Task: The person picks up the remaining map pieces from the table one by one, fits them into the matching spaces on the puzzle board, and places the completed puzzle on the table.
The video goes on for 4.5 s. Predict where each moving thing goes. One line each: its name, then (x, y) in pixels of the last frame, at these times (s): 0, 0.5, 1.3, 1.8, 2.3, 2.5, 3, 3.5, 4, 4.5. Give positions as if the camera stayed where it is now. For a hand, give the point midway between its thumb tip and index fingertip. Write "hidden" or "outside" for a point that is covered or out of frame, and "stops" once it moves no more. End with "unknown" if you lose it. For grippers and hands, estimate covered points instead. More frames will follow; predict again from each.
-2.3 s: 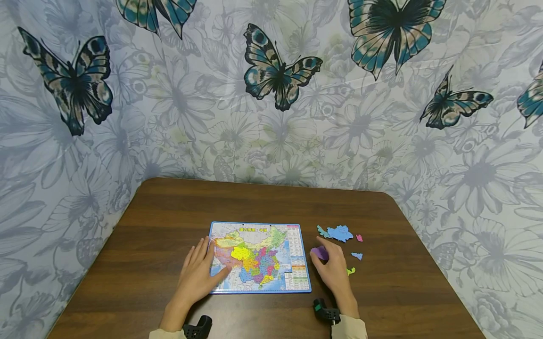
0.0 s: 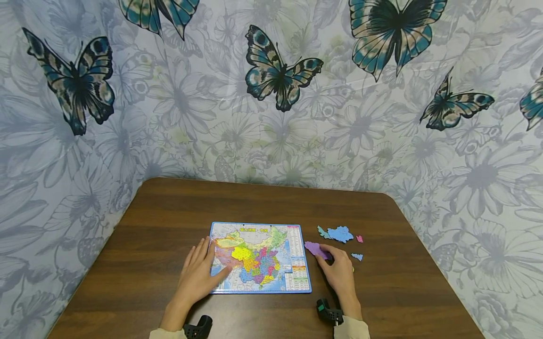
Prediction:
large purple map piece: (317, 250) (317, 250) (314, 247) (310, 245) (306, 243) (304, 243) (298, 242) (292, 242) (284, 242) (275, 242)
right hand: (319, 253) (319, 252) (317, 250) (313, 248) (308, 246) (305, 246) (300, 245) (293, 245) (285, 246) (276, 246)

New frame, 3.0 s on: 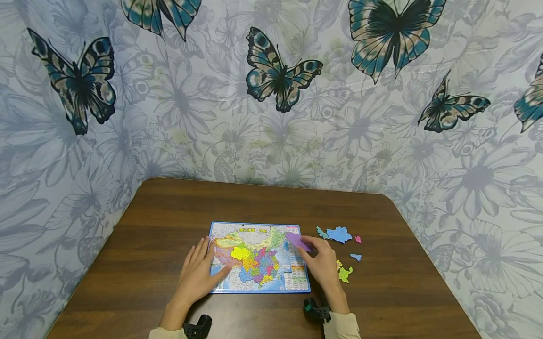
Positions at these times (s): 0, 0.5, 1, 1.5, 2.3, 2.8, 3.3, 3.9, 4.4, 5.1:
large purple map piece: (298, 242) (292, 242) (284, 242) (275, 242) (262, 244) (257, 247) (253, 248) (246, 251) (239, 254) (232, 257)
right hand: (299, 245) (292, 245) (284, 245) (275, 246) (261, 249) (257, 250) (252, 251) (245, 255) (238, 259) (233, 260)

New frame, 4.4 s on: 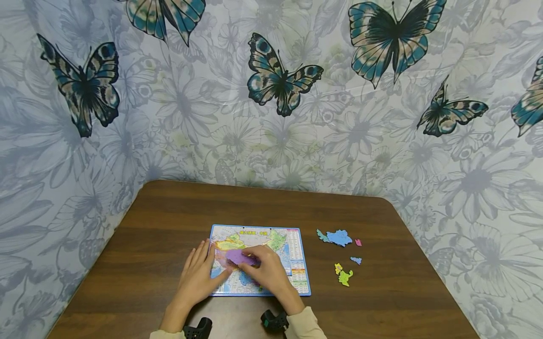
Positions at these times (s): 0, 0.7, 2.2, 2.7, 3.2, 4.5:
large purple map piece: (240, 257) (232, 259) stops

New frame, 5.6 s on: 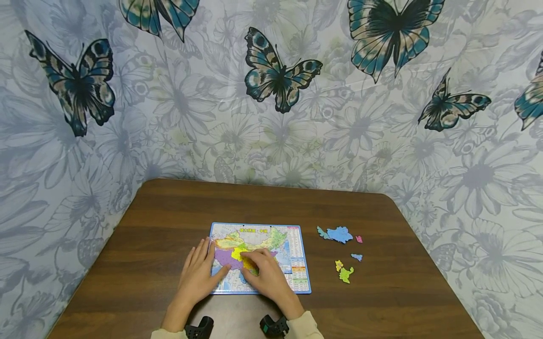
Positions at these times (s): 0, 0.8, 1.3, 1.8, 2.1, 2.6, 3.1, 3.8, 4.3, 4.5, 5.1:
right hand: (239, 264) (243, 263) (250, 260) (261, 257) (268, 255) (278, 252) (287, 248) (299, 242) (308, 239) (311, 239) (324, 244)

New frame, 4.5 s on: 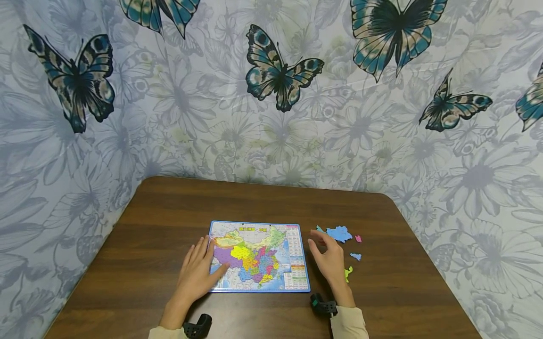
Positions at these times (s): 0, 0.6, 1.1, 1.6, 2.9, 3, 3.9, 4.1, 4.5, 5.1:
right hand: (310, 239) (323, 243) (333, 244) (342, 239) stops

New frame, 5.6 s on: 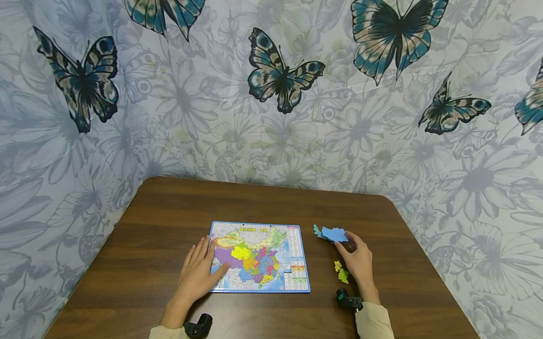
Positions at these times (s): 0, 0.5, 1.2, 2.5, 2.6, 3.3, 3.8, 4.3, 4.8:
large light blue map piece: (334, 234) (330, 233) (322, 230) (302, 229) (301, 229) (291, 229) (286, 229) (280, 229) (273, 229)
right hand: (341, 240) (337, 239) (329, 236) (309, 235) (307, 235) (297, 234) (291, 234) (284, 234) (277, 233)

